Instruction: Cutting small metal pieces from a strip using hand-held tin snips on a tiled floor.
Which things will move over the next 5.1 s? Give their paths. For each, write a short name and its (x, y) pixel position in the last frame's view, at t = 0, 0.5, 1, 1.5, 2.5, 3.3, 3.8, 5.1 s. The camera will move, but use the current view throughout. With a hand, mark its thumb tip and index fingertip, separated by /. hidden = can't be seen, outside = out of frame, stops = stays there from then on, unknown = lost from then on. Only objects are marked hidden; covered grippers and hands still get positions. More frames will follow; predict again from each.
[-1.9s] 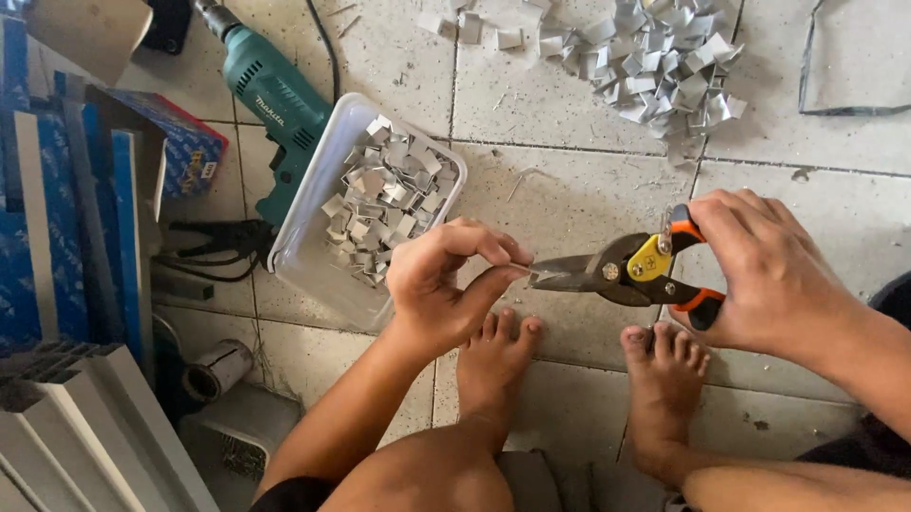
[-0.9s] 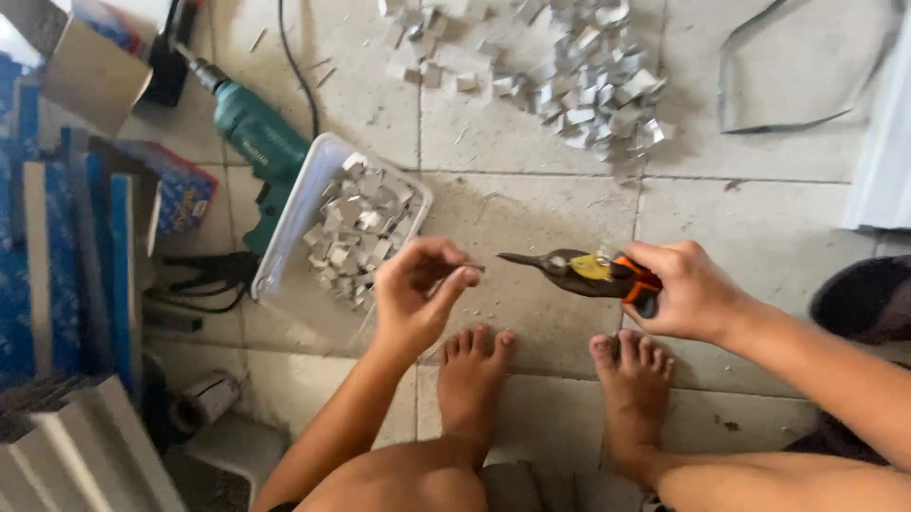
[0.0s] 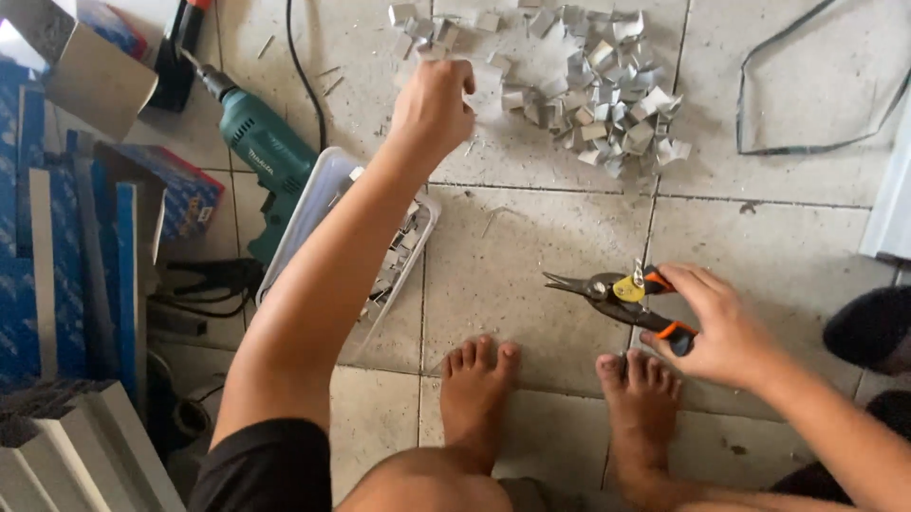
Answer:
orange-handled tin snips: (622, 296) (620, 304) (626, 293) (622, 297) (620, 310) (653, 284) (636, 287) (623, 294)
small metal angle piece: (465, 114) (463, 118) (500, 212) (509, 256) (543, 333) (515, 376) (504, 391) (501, 372)
left hand: (455, 108)/(465, 94) (448, 110)/(455, 121) (499, 215)/(517, 212) (500, 263)/(495, 245) (525, 322)/(512, 318) (513, 369)/(493, 351) (510, 394)/(494, 365) (510, 373)/(490, 353)
right hand: (651, 337)/(657, 270) (648, 349)/(653, 276) (646, 348)/(651, 269) (640, 354)/(647, 265) (649, 341)/(664, 268) (674, 327)/(687, 286) (662, 334)/(671, 292) (655, 349)/(665, 300)

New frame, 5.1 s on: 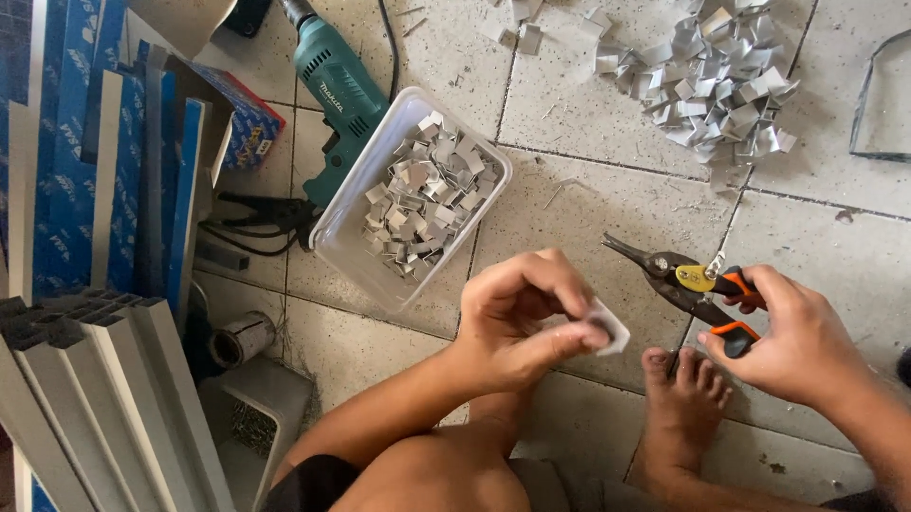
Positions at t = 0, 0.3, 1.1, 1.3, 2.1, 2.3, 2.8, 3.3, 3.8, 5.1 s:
small metal angle piece: (606, 329) (607, 353) (579, 395) (577, 394) hidden hidden hidden hidden hidden hidden
left hand: (596, 336)/(574, 311) (587, 363)/(568, 322) (566, 384)/(593, 364) (562, 386)/(594, 364) (483, 243)/(491, 244) (563, 307)/(580, 297) (597, 341)/(603, 346) (452, 335)/(576, 423) (456, 365)/(575, 441) (514, 393)/(545, 367)
right hand: (713, 344)/(735, 294) (714, 345)/(737, 291) (715, 343)/(742, 289) (717, 345)/(742, 290) (714, 345)/(735, 288) (714, 346)/(738, 288) (715, 344)/(741, 285) (716, 340)/(739, 278) (717, 345)/(739, 278) (719, 337)/(749, 270)

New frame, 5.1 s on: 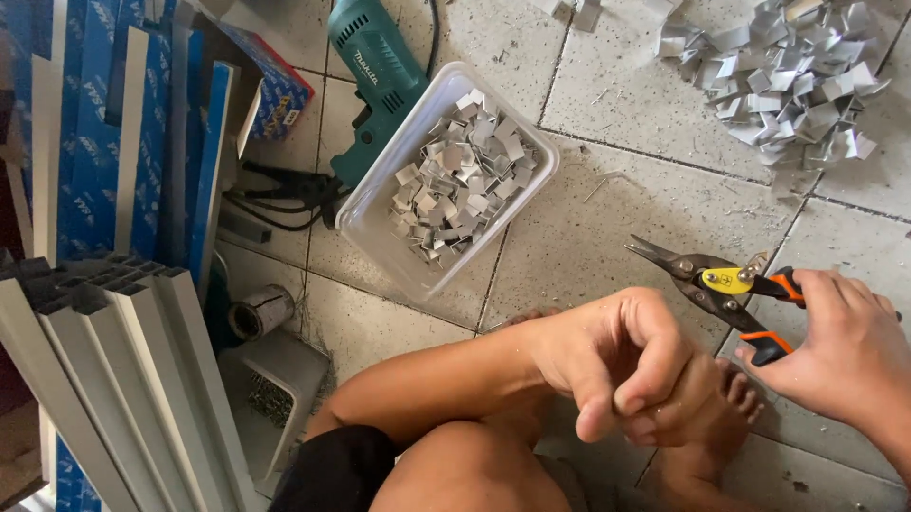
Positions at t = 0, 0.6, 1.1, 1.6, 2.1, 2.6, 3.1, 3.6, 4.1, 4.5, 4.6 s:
orange-handled tin snips: (716, 286) (718, 283) (736, 292) (750, 298) (749, 295) (717, 326) (741, 331) (814, 294) (827, 336) (819, 436) (799, 429)
small metal angle piece: hidden hidden hidden (677, 36) (631, 207) (584, 308) (587, 314) (683, 268) hidden hidden hidden
left hand: (583, 430)/(612, 399) (660, 364)/(672, 374) (609, 52)/outside (667, 42)/(657, 28) (629, 224)/(646, 201) (585, 316)/(553, 269) (580, 321)/(556, 274) (668, 267)/(674, 191) (571, 225)/(561, 202) (711, 101)/(721, 69) (740, 40)/(745, 43)
right hand: (751, 351)/(793, 286) (749, 354)/(796, 281) (767, 362)/(814, 292) (788, 369)/(836, 288) (749, 359)/(786, 250) (750, 361)/(744, 270) (810, 327)/(813, 286) (890, 318)/(889, 247) (882, 402)/(893, 361) (837, 507)/(872, 449) outside/(865, 444)

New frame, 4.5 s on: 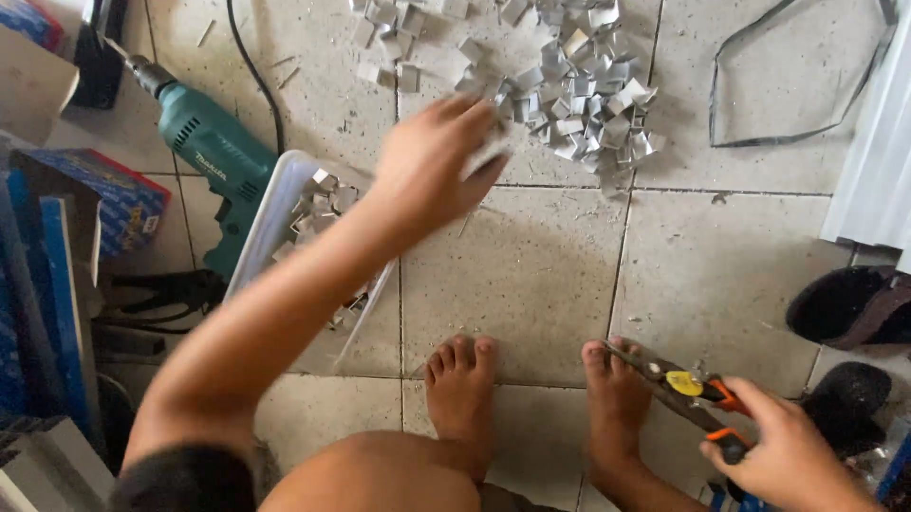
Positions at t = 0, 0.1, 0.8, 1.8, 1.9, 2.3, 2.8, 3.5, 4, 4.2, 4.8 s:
orange-handled tin snips: (679, 388) (665, 387) (650, 369) (661, 352) (664, 349) (662, 368) (673, 376) (681, 367) (683, 365) (677, 362) (679, 359)
small metal angle piece: hidden hidden (528, 117) (506, 261) (506, 263) (518, 325) (508, 369) hidden hidden hidden hidden
small metal angle piece: hidden hidden hidden hidden hidden hidden hidden hidden hidden (465, 111) (482, 137)
left hand: (501, 150)/(499, 123) (515, 90)/(520, 92) (508, 123)/(503, 137) (504, 274)/(515, 249) (507, 275)/(508, 254) (516, 333)/(506, 285) (499, 368)/(484, 318) (501, 98)/(491, 84) (470, 117)/(461, 112) (460, 118)/(453, 97) (481, 134)/(475, 127)
right hand: (704, 444)/(714, 387) (700, 451)/(709, 384) (683, 436)/(689, 364) (676, 414)/(702, 325) (680, 411)/(707, 322) (690, 425)/(701, 324) (711, 383)/(722, 355) (729, 420)/(740, 360) (724, 421)/(737, 363) (720, 421)/(736, 354) (715, 419)/(736, 352)

